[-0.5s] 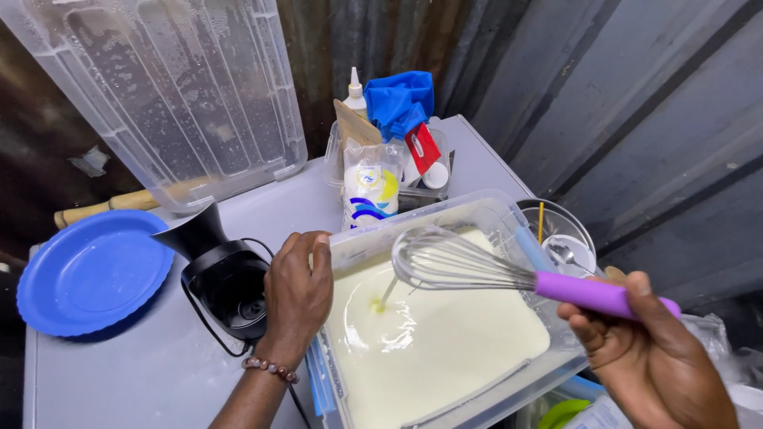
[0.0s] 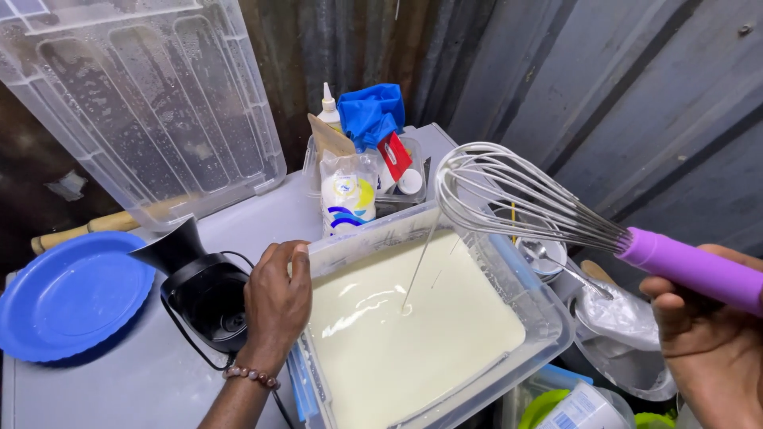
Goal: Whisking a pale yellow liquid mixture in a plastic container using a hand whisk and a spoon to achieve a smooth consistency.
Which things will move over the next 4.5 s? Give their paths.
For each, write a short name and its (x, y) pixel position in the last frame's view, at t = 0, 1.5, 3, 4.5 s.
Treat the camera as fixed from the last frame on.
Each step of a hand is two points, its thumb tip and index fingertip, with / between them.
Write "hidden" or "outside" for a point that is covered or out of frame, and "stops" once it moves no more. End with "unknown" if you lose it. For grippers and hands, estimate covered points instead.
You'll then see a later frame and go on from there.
wire whisk with purple handle: (620, 243) (508, 290) (499, 299) (499, 299)
black electric appliance with flared spout and cord: (205, 293) (205, 293) (120, 393) outside
left hand: (298, 247)/(306, 247) (194, 305)/(158, 261) (51, 330)/(20, 349) outside
right hand: (754, 270)/(705, 259) (543, 289)/(549, 280) (573, 411)/(566, 395) outside

